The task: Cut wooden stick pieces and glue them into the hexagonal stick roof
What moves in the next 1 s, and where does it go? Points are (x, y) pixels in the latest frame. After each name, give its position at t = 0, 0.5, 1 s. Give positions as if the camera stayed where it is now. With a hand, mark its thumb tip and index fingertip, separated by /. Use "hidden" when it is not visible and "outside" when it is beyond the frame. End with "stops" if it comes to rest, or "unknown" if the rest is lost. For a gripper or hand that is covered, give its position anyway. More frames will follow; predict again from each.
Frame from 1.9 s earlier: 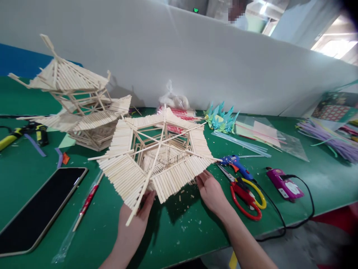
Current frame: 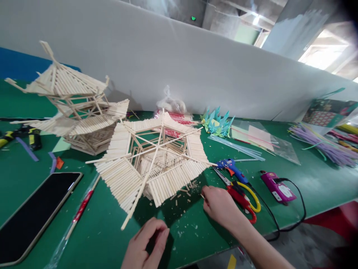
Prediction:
short wooden stick piece: (202, 197) (174, 230) (150, 212)
right hand: (210, 200)/(205, 201) (170, 219)/(176, 222) (162, 217)/(161, 220)

